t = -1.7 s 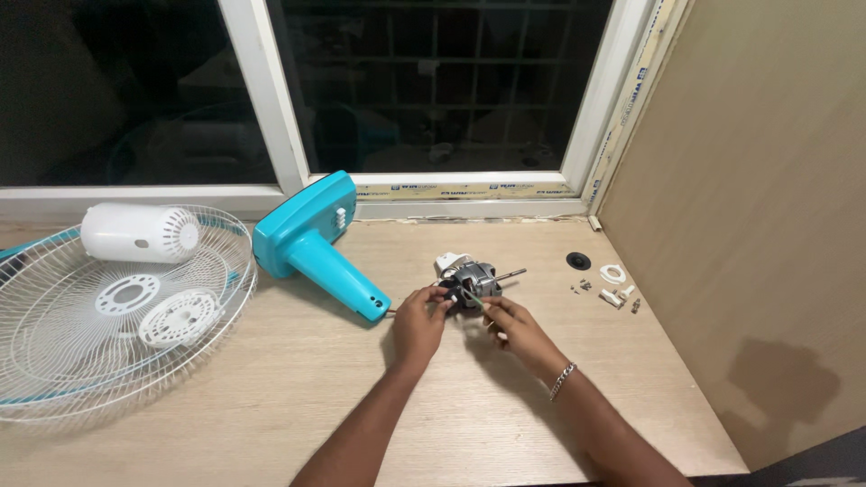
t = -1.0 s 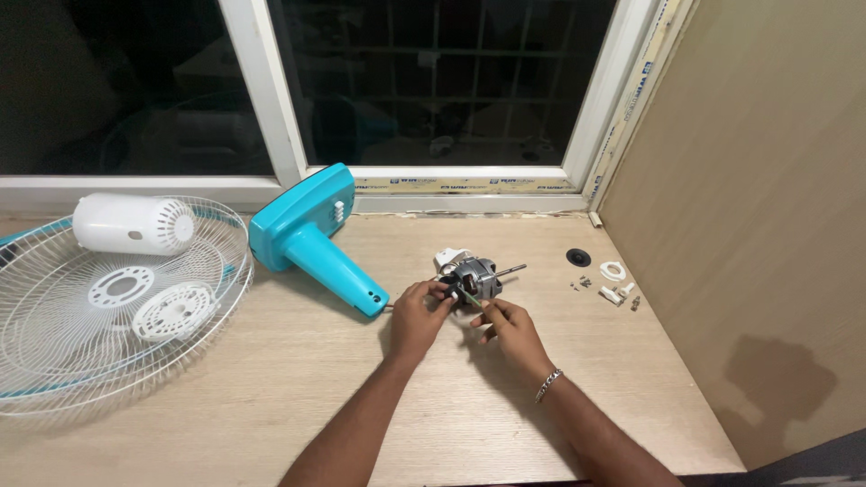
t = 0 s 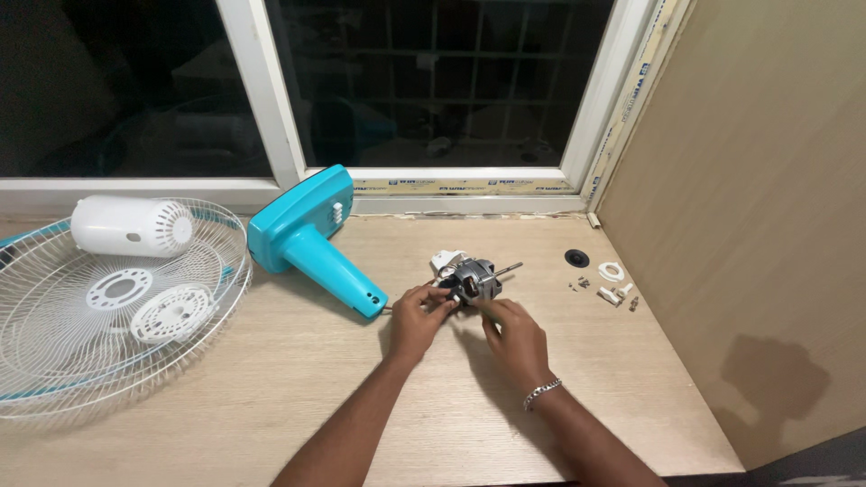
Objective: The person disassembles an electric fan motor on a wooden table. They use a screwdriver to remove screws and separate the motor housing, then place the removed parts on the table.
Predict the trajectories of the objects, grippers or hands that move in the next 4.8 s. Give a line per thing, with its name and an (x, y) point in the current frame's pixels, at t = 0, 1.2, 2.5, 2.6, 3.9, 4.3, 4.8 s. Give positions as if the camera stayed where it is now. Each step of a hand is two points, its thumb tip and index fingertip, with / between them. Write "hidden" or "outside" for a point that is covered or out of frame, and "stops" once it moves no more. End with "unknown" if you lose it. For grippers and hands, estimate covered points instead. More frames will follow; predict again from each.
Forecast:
right hand: (484, 314)/(479, 300) (488, 305)/(467, 316) (476, 310)/(477, 301) stops

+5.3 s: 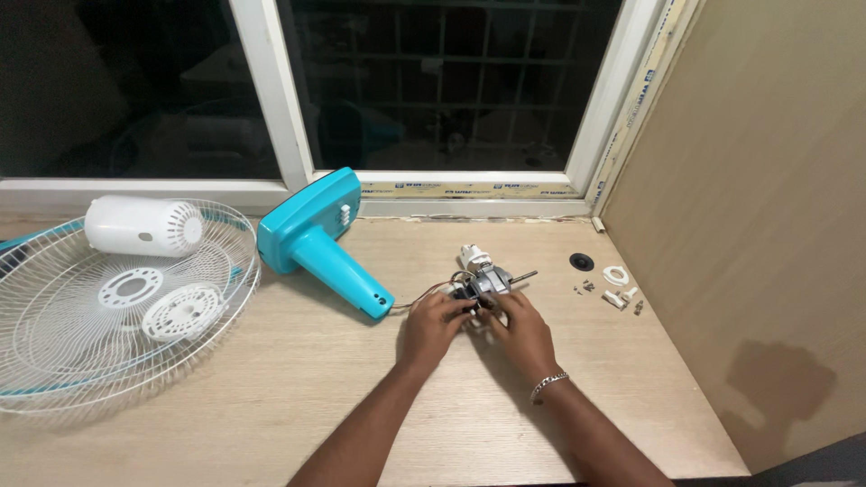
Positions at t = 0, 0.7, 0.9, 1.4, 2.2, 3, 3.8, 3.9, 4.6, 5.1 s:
small green-handled screwdriver: (483, 307) (495, 299) (498, 297) (505, 293) (491, 302) (508, 292) stops
left hand: (468, 320)/(472, 303) (474, 329)/(470, 304) (477, 326)/(472, 303) (463, 321)/(462, 276) (470, 319)/(470, 282) stops
right hand: (473, 327)/(481, 307) (481, 317)/(478, 294) (481, 320)/(480, 295) (494, 303)/(500, 271) (503, 307)/(495, 317) (481, 297)/(486, 294) stops

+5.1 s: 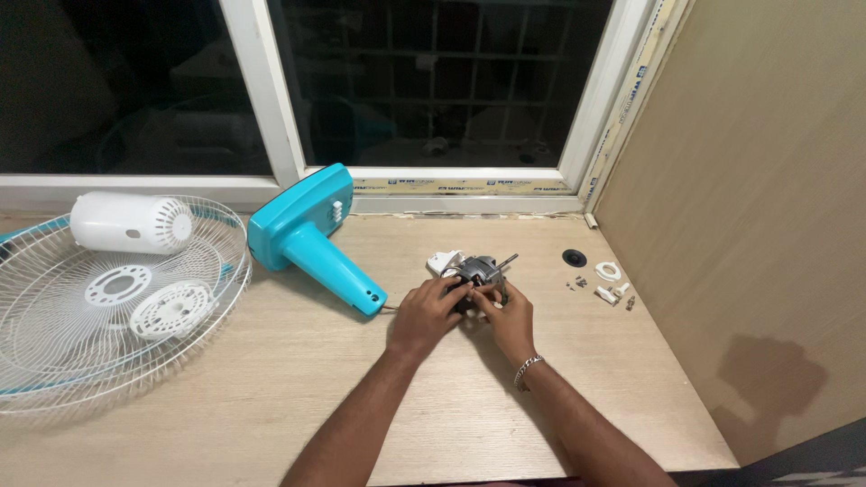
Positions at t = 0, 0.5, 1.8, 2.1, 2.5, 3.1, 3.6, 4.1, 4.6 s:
small green-handled screwdriver: (503, 291) (504, 291) (512, 294) (514, 293) (504, 308) (528, 299) (595, 277) (600, 276) (563, 285)
black plastic gearbox cover: hidden hidden (474, 311) (475, 309) (476, 314) (502, 314) (551, 310) (548, 306) (548, 290)
left hand: (460, 321)/(468, 283) (462, 320)/(468, 286) (475, 333)/(476, 293) (475, 334)/(473, 290) (478, 337)/(474, 295) (498, 336)/(501, 295) (550, 340)/(553, 298) (550, 335)/(548, 296) (543, 329)/(528, 281)
right hand: (474, 294)/(476, 293) (477, 294)/(479, 294) (481, 301)/(486, 301) (483, 302)/(482, 292) (484, 309)/(486, 300) (507, 306)/(512, 307) (580, 289)/(593, 293) (582, 283)/(592, 290) (551, 302)/(554, 299)

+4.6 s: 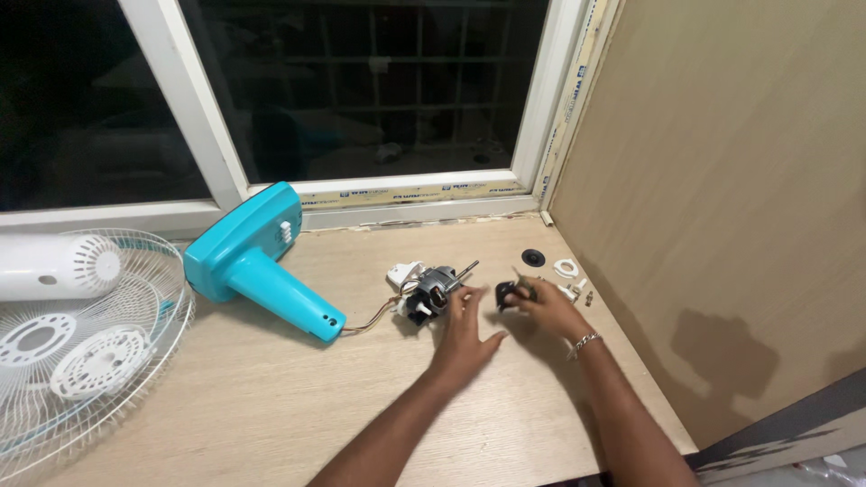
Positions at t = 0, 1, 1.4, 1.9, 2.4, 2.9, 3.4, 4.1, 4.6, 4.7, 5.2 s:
small green-handled screwdriver: (525, 285) (578, 252) (536, 248) (476, 269) (427, 309) (422, 313) (459, 294) (486, 278) (487, 272) (492, 271) (458, 299)
black plastic gearbox cover: (507, 295) (564, 270) stops
white plastic gear shaft: (424, 308) (424, 308) (424, 308) (424, 308) (410, 301) (411, 302) (438, 291) (467, 270) (465, 260) (471, 261) (425, 293)
small white plastic gear: hidden hidden hidden hidden hidden hidden hidden (444, 341) (438, 335) (426, 313) (403, 293)
right hand: (515, 305)/(518, 301) (571, 259)/(578, 259) (525, 254)/(538, 261) (448, 297)/(468, 274) (412, 327)/(419, 300) (408, 331)/(413, 306) (441, 294)/(443, 290) (467, 274)/(459, 276) (473, 270)/(466, 267) (481, 267)/(468, 266) (441, 297)/(434, 287)

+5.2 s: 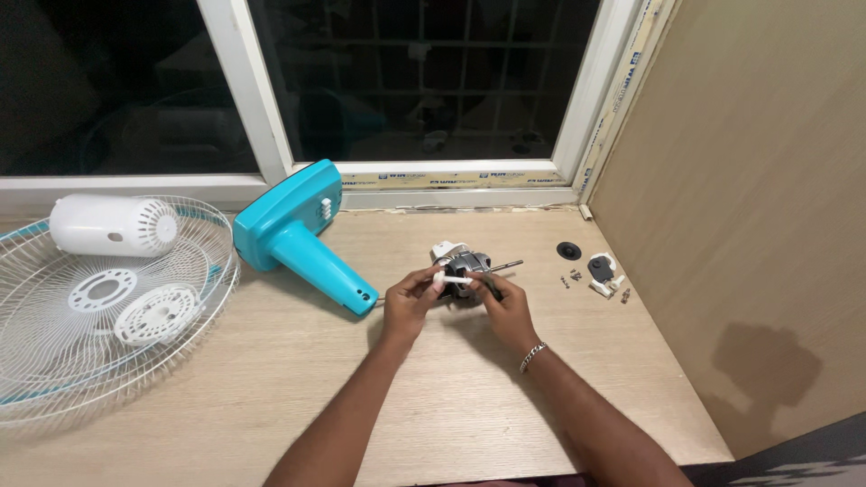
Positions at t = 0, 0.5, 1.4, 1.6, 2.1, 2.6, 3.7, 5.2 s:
small green-handled screwdriver: (491, 287) (491, 286) (480, 296) (485, 295) (497, 285) (630, 267) (610, 274) hidden
white plastic gear shaft: (459, 280) (457, 277) (454, 290) (463, 297) (453, 282) (603, 244) hidden (630, 285)
small white plastic gear: (438, 277) (434, 276) (442, 291) (455, 297) (467, 285) (610, 249) hidden (632, 281)
left hand: (438, 284)/(439, 268) (439, 287)/(435, 267) (445, 303)/(441, 277) (453, 308)/(449, 282) (457, 313)/(438, 274) (447, 299)/(431, 276) (443, 291)/(429, 263) (424, 281)/(433, 262)
right hand: (475, 284)/(468, 274) (473, 286)/(469, 276) (470, 300)/(465, 285) (468, 300)/(467, 293) (481, 290)/(478, 283) (613, 258)/(621, 253) (605, 276)/(610, 276) (513, 281)/(515, 270)

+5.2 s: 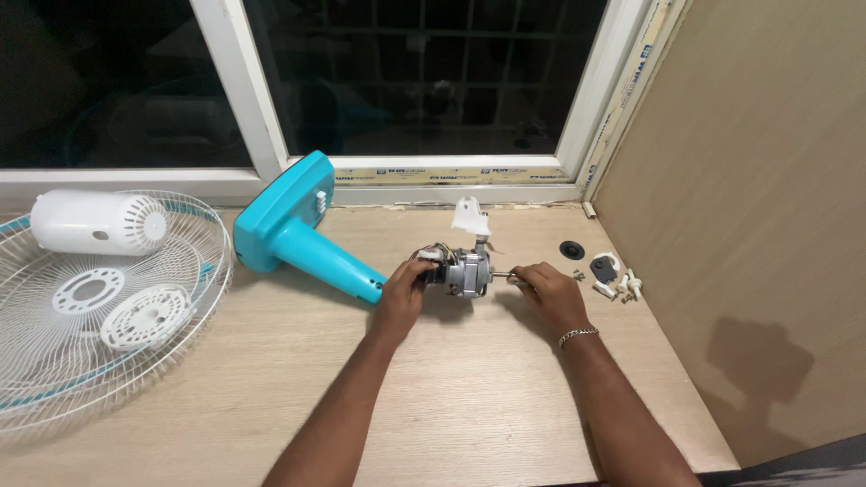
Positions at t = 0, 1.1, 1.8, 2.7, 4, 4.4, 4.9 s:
gray electric fan motor: (465, 273) (472, 282) (480, 282) stops
left hand: (422, 281)/(432, 262) (442, 304)/(441, 269) (441, 289)/(443, 273) (434, 299)/(432, 261) (433, 286)/(429, 267) (434, 302)/(433, 272) (392, 264)/(421, 247)
right hand: (514, 282)/(516, 271) (528, 285)/(527, 276) (522, 271)/(530, 260) (492, 298)/(499, 261) (502, 296)/(503, 260) stops

